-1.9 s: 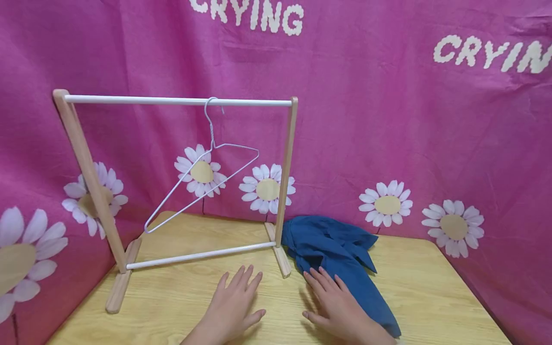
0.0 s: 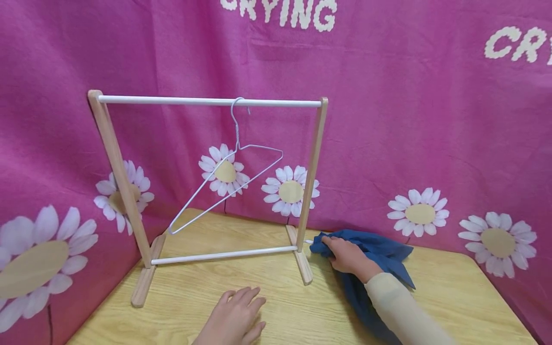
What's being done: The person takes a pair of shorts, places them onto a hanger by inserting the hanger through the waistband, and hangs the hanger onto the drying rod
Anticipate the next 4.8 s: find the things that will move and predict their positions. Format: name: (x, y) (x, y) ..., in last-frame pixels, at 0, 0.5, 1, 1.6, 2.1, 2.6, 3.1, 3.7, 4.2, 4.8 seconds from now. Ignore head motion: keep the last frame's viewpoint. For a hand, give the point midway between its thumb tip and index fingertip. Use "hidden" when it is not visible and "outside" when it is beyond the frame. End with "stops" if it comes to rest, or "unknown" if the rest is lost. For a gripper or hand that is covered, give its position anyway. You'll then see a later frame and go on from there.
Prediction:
dark blue drawstring shorts: (367, 268) (378, 280) (380, 268) (373, 253) (331, 299) (320, 317) (321, 318) (320, 318) (320, 319) (327, 317)
left hand: (268, 306) (268, 305) (271, 290) (269, 283) (269, 277) (279, 281) (287, 273) (288, 261) (293, 258) (276, 257)
right hand: (327, 246) (348, 225) (374, 202) (379, 188) (332, 235) (316, 266) (319, 264) (323, 264) (328, 264) (346, 268)

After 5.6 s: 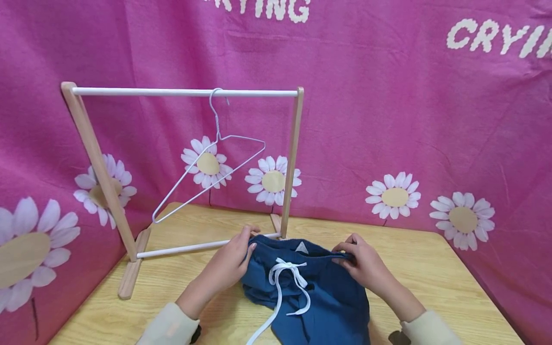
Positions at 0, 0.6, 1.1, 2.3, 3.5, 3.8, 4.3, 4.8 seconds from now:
dark blue drawstring shorts: (312, 295) (305, 280) (298, 272) (301, 257) (295, 257) (292, 255) (284, 253) (290, 253)
left hand: (263, 236) (259, 230) (249, 214) (251, 206) (248, 204) (240, 207) (240, 195) (247, 209)
right hand: (334, 253) (340, 228) (340, 225) (345, 203) (341, 205) (340, 201) (343, 195) (345, 200)

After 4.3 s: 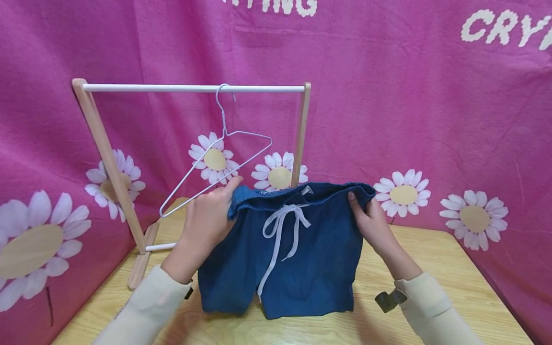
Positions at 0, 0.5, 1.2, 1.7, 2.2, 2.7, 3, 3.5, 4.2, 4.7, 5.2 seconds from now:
dark blue drawstring shorts: (289, 249) (296, 250) (296, 266) (295, 260) (295, 267) (294, 268) (294, 270) (296, 273) stops
left hand: (246, 191) (253, 205) (259, 216) (255, 208) (252, 222) (249, 225) (250, 227) (246, 228) (244, 200) (210, 153) (207, 152)
right hand: (350, 192) (351, 197) (346, 216) (356, 217) (345, 231) (343, 228) (341, 230) stops

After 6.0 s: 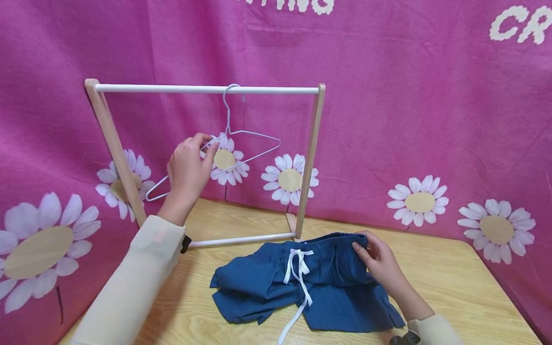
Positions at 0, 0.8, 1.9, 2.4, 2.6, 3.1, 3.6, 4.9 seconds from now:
white wire hanger: (226, 149) (225, 140) (223, 156) (226, 179) (224, 184) (223, 191) (229, 200) (252, 213)
left hand: (220, 143) (218, 129) (215, 146) (218, 167) (217, 172) (216, 179) (222, 188) (244, 202)

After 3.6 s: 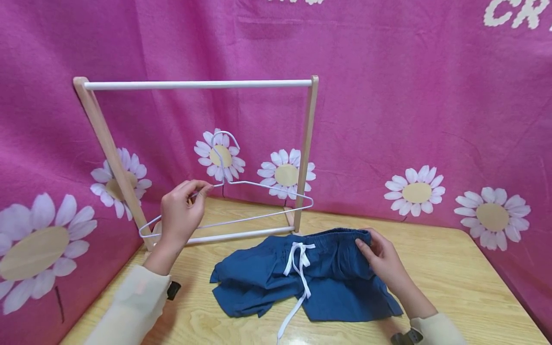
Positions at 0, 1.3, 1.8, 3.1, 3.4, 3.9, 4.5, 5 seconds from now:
white wire hanger: (225, 197) (249, 210) (254, 212) (270, 220) (271, 219) (270, 218) (279, 222) (290, 225)
left hand: (217, 186) (240, 199) (244, 202) (260, 209) (261, 209) (260, 208) (268, 213) (279, 216)
right hand: (355, 234) (355, 236) (352, 236) (346, 237) (344, 235) (337, 228) (334, 231) (334, 231)

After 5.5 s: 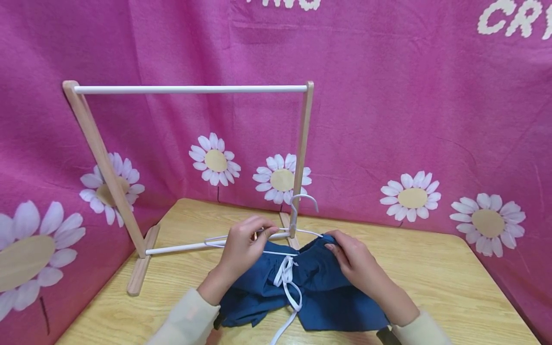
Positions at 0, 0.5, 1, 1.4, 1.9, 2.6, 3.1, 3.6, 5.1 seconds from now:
dark blue drawstring shorts: (299, 283) (300, 283) (301, 282) (307, 280) (310, 280) (313, 283) (312, 283) (313, 281) (304, 268)
white wire hanger: (289, 237) (295, 239) (297, 230) (304, 213) (305, 211) (314, 214) (320, 210) (328, 207) (346, 203)
left hand: (280, 226) (285, 228) (283, 221) (291, 253) (300, 246) (298, 258) (283, 254) (282, 249) (254, 195)
right hand: (326, 239) (326, 239) (330, 229) (333, 218) (334, 214) (342, 218) (348, 216) (356, 214) (371, 215)

